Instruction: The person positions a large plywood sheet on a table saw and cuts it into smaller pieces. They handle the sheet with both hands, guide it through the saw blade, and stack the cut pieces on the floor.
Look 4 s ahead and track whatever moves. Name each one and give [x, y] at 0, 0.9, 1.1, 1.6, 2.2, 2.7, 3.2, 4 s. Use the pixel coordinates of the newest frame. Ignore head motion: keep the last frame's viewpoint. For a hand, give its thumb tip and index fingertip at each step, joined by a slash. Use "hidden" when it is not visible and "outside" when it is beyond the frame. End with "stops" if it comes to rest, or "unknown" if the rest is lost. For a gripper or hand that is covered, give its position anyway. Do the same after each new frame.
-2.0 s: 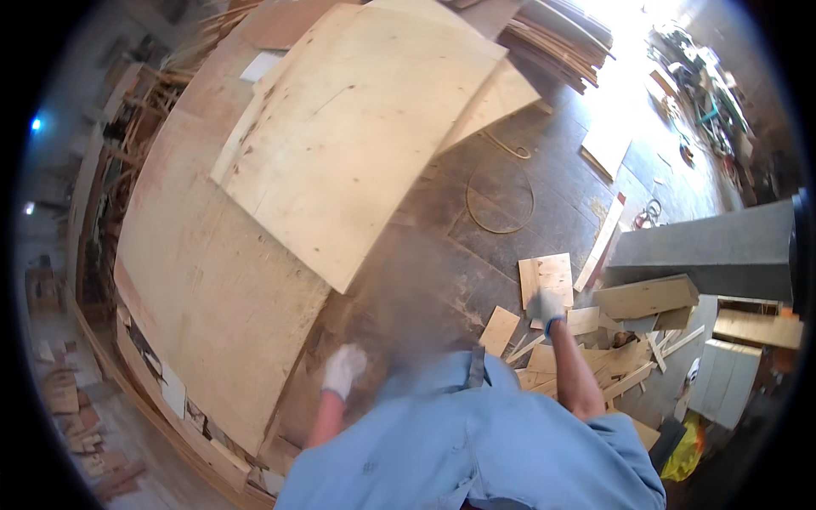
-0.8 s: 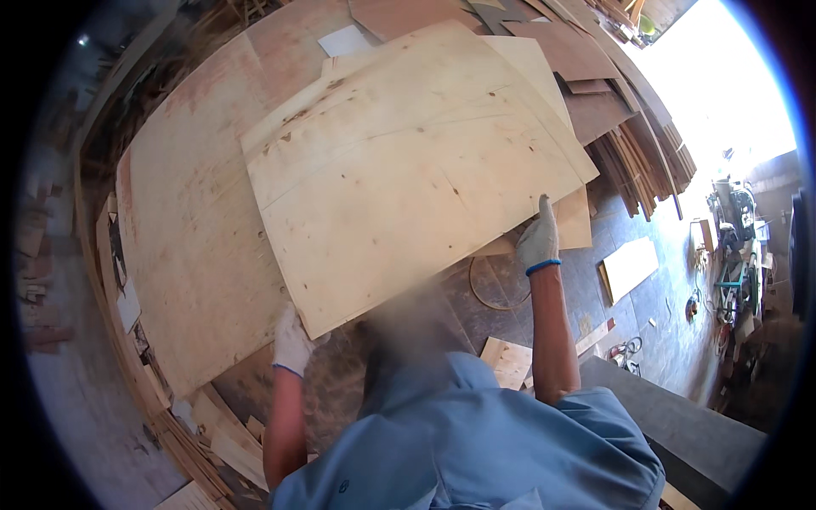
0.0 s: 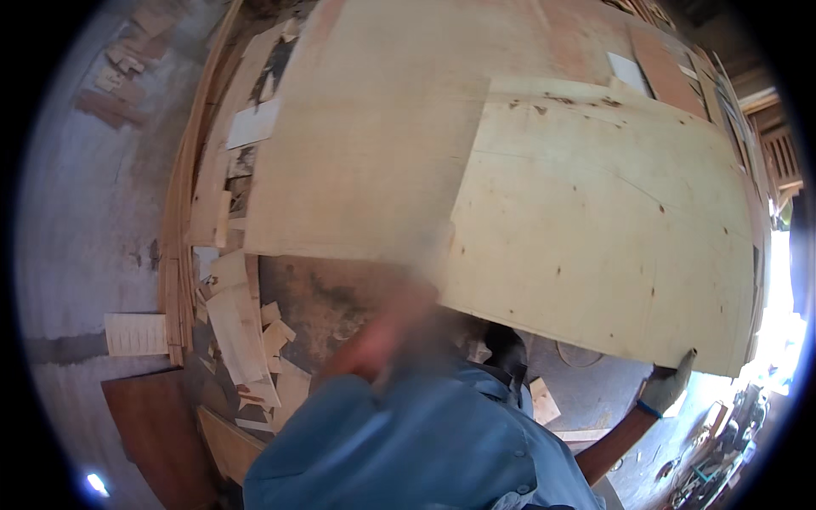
large pale plywood sheet: [599, 214] [322, 225] [316, 220] [327, 203] [325, 193] [324, 190] [325, 184] [324, 169]
left hand: [440, 237]/[437, 229] [210, 298]/[221, 291] [205, 283]/[215, 279] [226, 250]/[236, 258] [222, 242]/[231, 252] [222, 238]/[231, 242] [223, 226]/[234, 236] [218, 237]/[228, 242]
right hand: [692, 353]/[686, 336] [416, 303]/[420, 293] [404, 306]/[403, 296] [381, 291]/[379, 281] [384, 285]/[382, 276] [377, 283]/[382, 276] [378, 267]/[379, 259] [386, 250]/[385, 244]

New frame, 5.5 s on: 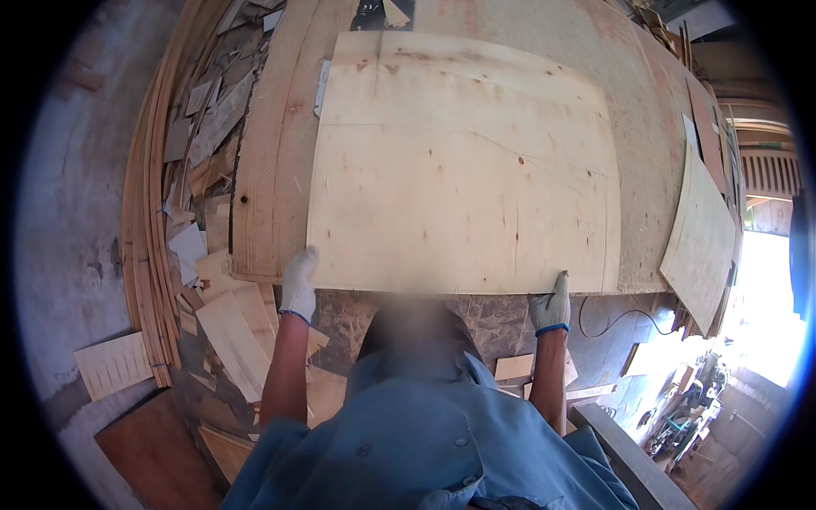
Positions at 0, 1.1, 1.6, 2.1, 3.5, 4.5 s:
large pale plywood sheet: [465, 159] [469, 145] [468, 133] [466, 119] [473, 101] [477, 173]
left hand: [310, 250]/[320, 253] [311, 227]/[323, 231] [309, 205]/[321, 209] [310, 187]/[319, 191] [316, 160]/[324, 167] [313, 256]/[317, 250]
right hand: [565, 274]/[555, 264] [569, 256]/[557, 246] [562, 240]/[551, 231] [564, 224]/[552, 214] [566, 200]/[554, 192] [546, 279]/[553, 265]

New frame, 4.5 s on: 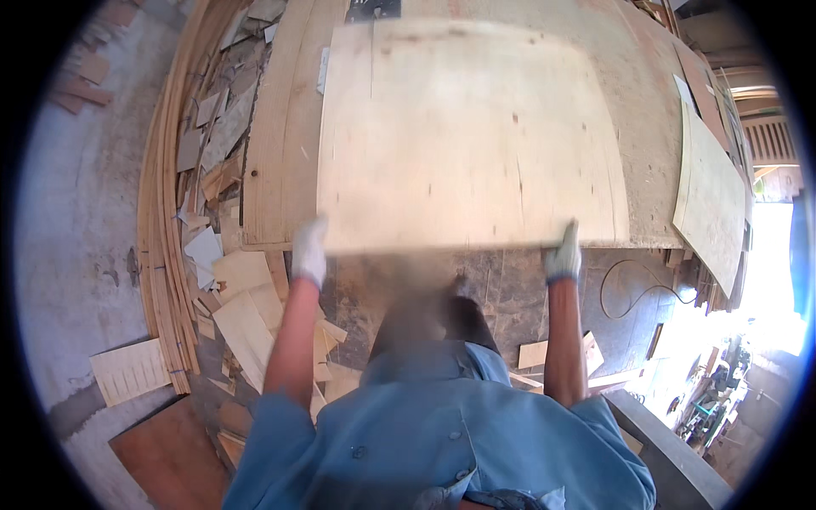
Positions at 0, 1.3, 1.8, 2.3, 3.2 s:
large pale plywood sheet: [469, 130] [424, 264] [388, 286] [376, 245] [369, 201]
left hand: [317, 224]/[322, 221] [331, 349]/[339, 337] [329, 380]/[340, 368] [269, 338]/[279, 333] [250, 282]/[263, 283]
right hand: [555, 233]/[561, 222] [511, 371]/[520, 364] [533, 322]/[539, 315] [521, 322]/[513, 329] [524, 291]/[517, 305]

